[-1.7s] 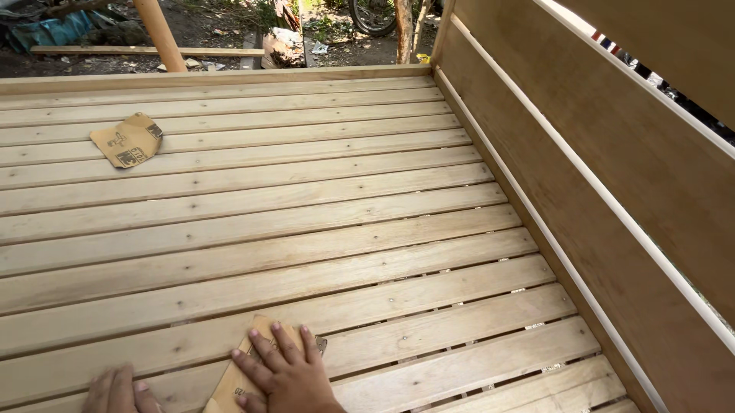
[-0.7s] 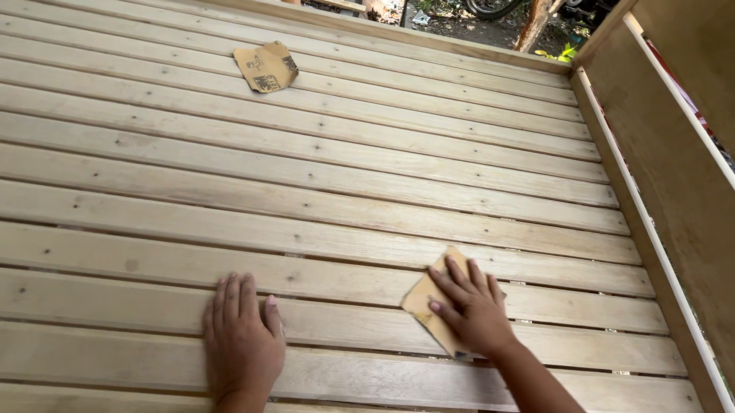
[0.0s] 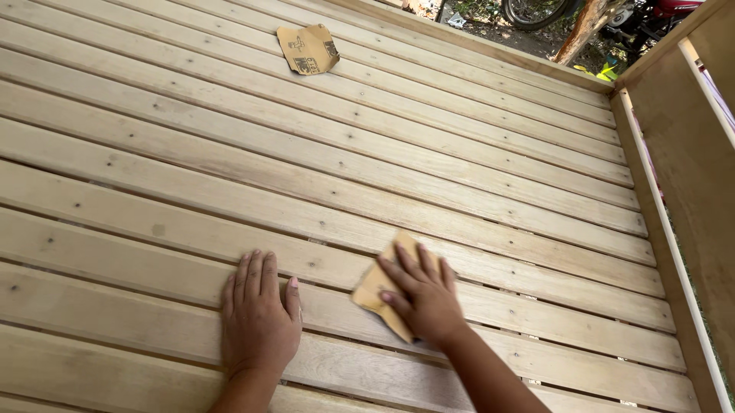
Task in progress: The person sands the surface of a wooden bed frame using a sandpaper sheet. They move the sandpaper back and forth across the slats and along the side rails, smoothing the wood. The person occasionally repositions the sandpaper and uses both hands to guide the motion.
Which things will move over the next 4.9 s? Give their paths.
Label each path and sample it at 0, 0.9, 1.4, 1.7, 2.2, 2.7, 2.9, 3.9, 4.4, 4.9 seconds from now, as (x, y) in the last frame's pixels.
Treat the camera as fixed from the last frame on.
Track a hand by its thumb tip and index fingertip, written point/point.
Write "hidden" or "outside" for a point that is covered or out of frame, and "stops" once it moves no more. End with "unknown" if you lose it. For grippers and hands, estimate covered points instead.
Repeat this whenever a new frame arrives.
tan 3M sandpaper sheet: (402, 285) (419, 279) (404, 284) (379, 222) (358, 280) (367, 278) (355, 249) (348, 214) (409, 247) (492, 275)
left hand: (292, 281)/(267, 253) (299, 282)/(268, 252) (305, 280)/(274, 246) (300, 283)/(276, 249) (291, 284)/(270, 251) (286, 286)/(267, 253) (285, 287)/(267, 253) (276, 291)/(260, 258) stops
right hand: (382, 293)/(381, 259) (395, 281)/(404, 246) (380, 289)/(386, 250) (355, 229)/(360, 198) (333, 292)/(333, 250) (343, 288)/(345, 247) (332, 258)/(335, 223) (334, 219)/(343, 191) (389, 250)/(403, 225) (464, 265)/(479, 248)

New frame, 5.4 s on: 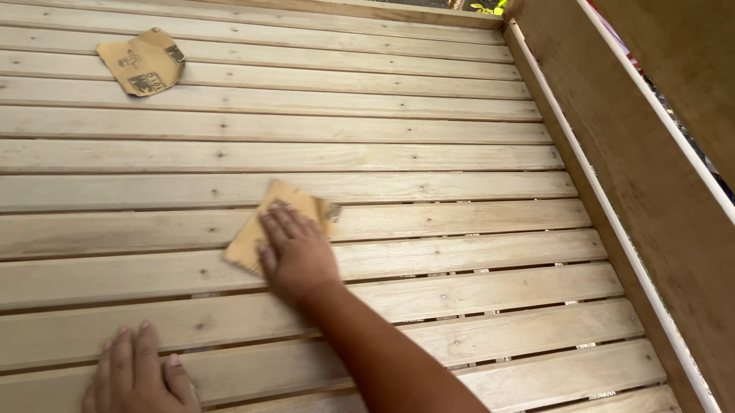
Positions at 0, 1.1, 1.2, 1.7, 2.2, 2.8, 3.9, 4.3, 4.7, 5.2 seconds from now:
tan 3M sandpaper sheet: (281, 233) (541, 220) (487, 216) (526, 242) (346, 216) (367, 201) (328, 303) (311, 232) (286, 231) (209, 405)
left hand: (172, 358)/(146, 334) (298, 269)/(280, 242) (295, 270)/(277, 244) (290, 271)/(272, 245) (310, 271)/(282, 238) (323, 269)/(294, 234) (383, 324)/(342, 271) (363, 237)/(316, 197) (330, 241)/(327, 207) outside/(255, 380)
right hand: (263, 243)/(266, 210) (508, 216)/(526, 196) (460, 220)/(478, 195) (495, 242)/(530, 221) (334, 226)/(341, 191) (345, 215)/(353, 182) (405, 287)/(434, 253) (400, 295)/(433, 254) (404, 292)/(437, 253) (328, 292)/(372, 249)

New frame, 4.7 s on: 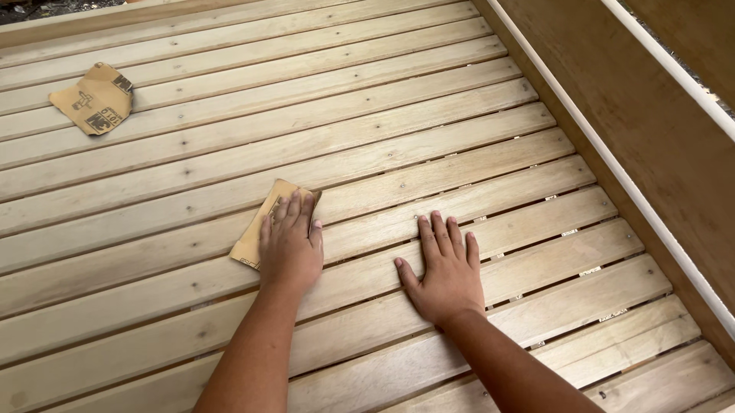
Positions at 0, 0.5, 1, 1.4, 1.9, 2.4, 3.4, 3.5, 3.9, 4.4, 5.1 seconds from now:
tan 3M sandpaper sheet: (273, 227) (239, 399) (223, 250) (169, 315) (490, 202) (467, 226) (533, 234) (559, 228) (484, 307) (461, 321) (459, 342)
left hand: (318, 227)/(309, 195) (287, 403)/(275, 369) (266, 257)/(270, 223) (219, 326)/(232, 287) (520, 242)/(537, 222) (494, 262)/(511, 244) (561, 282)/(580, 263) (590, 273)/(609, 255) (447, 363)/(476, 345) (477, 373)/(508, 332) (471, 391)/(504, 376)
right hand: (398, 259)/(424, 214) (320, 276)/(353, 226) (324, 285)/(358, 236) (468, 264)/(486, 230) (534, 268)/(566, 236) (537, 277)/(567, 244) (586, 372)/(619, 342) (585, 373)/(620, 342) (598, 365)/(633, 339) (587, 365)/(633, 340) (600, 373)/(641, 345)

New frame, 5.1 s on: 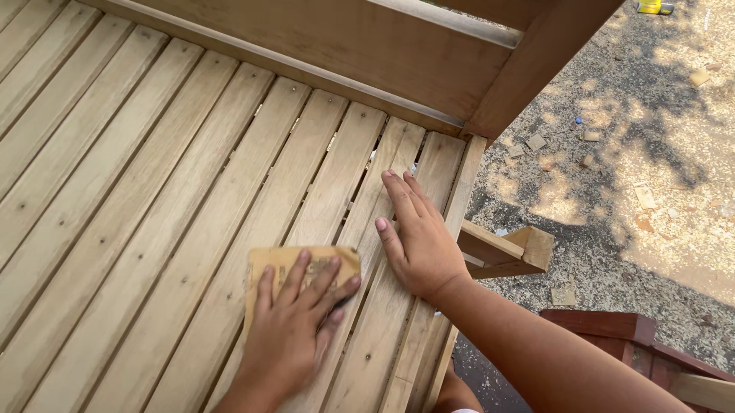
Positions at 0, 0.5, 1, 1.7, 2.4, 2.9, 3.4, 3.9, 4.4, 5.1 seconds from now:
tan 3M sandpaper sheet: (300, 293) (346, 242) (349, 318) outside (287, 304) (211, 138) (223, 131) (198, 116) (182, 111) (190, 105)
left hand: (339, 314)/(350, 279) (383, 272)/(394, 225) (399, 346)/(406, 307) outside (337, 304)/(321, 265) (255, 122)/(222, 95) (252, 107)/(231, 78) (246, 106)/(221, 74) (226, 96)/(202, 68) (235, 91)/(203, 65)
right hand: (382, 220)/(390, 172) (383, 227)/(391, 172) (387, 209)/(393, 159) (281, 284)/(269, 241) (317, 191)/(305, 157) (283, 123)/(266, 92) (295, 134)/(280, 84) (296, 134)/(279, 83) (292, 131)/(278, 81) (275, 124)/(269, 76)

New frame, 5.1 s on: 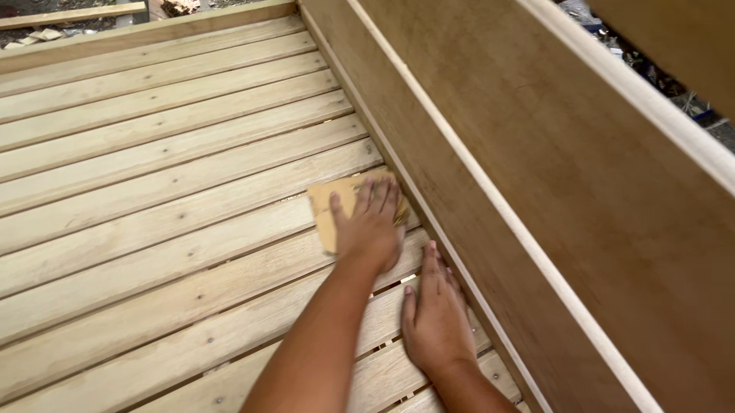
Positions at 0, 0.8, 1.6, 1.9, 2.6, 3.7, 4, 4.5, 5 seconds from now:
tan 3M sandpaper sheet: (357, 210) (309, 211) (364, 303) (388, 267) (431, 334) outside outside outside outside
left hand: (399, 226)/(393, 188) (348, 213)/(342, 183) (404, 329)/(409, 287) (435, 290)/(432, 250) (470, 369)/(483, 335) outside outside outside outside
right hand: (409, 285)/(437, 242) (414, 283)/(439, 242) (451, 336)/(465, 291) (509, 404)/(515, 354) outside/(528, 369) outside outside outside outside

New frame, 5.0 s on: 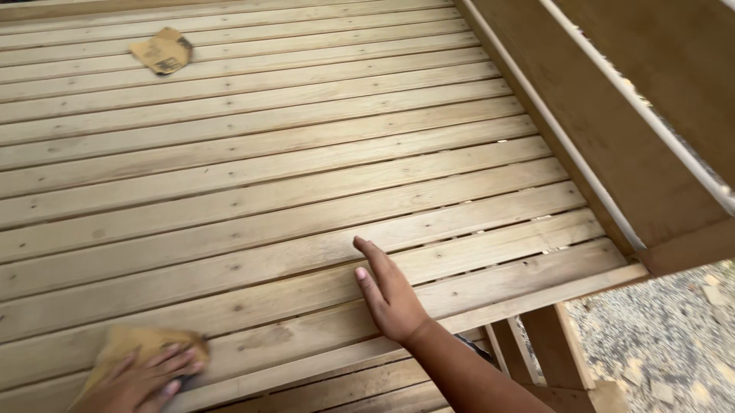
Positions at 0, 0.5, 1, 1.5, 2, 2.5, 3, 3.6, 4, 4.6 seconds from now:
tan 3M sandpaper sheet: (144, 365) (415, 311) (532, 265) (370, 204) (577, 151) (557, 148) (548, 156) (533, 134) (547, 163) (546, 169)
left hand: (207, 376)/(224, 344) (438, 356)/(462, 315) (570, 302)/(573, 276) (408, 197)/(400, 180) (622, 159)/(606, 128) (589, 147)/(578, 125) (555, 117)/(544, 98) (548, 123)/(538, 104) (555, 123)/(543, 106) (557, 137)/(551, 123)
right hand: (360, 268)/(359, 239) (494, 280)/(491, 252) (587, 268)/(578, 247) (555, 213)/(554, 187) (611, 181)/(623, 140) (567, 141)/(610, 104) (570, 155)/(612, 115) (566, 149)/(609, 116) stops

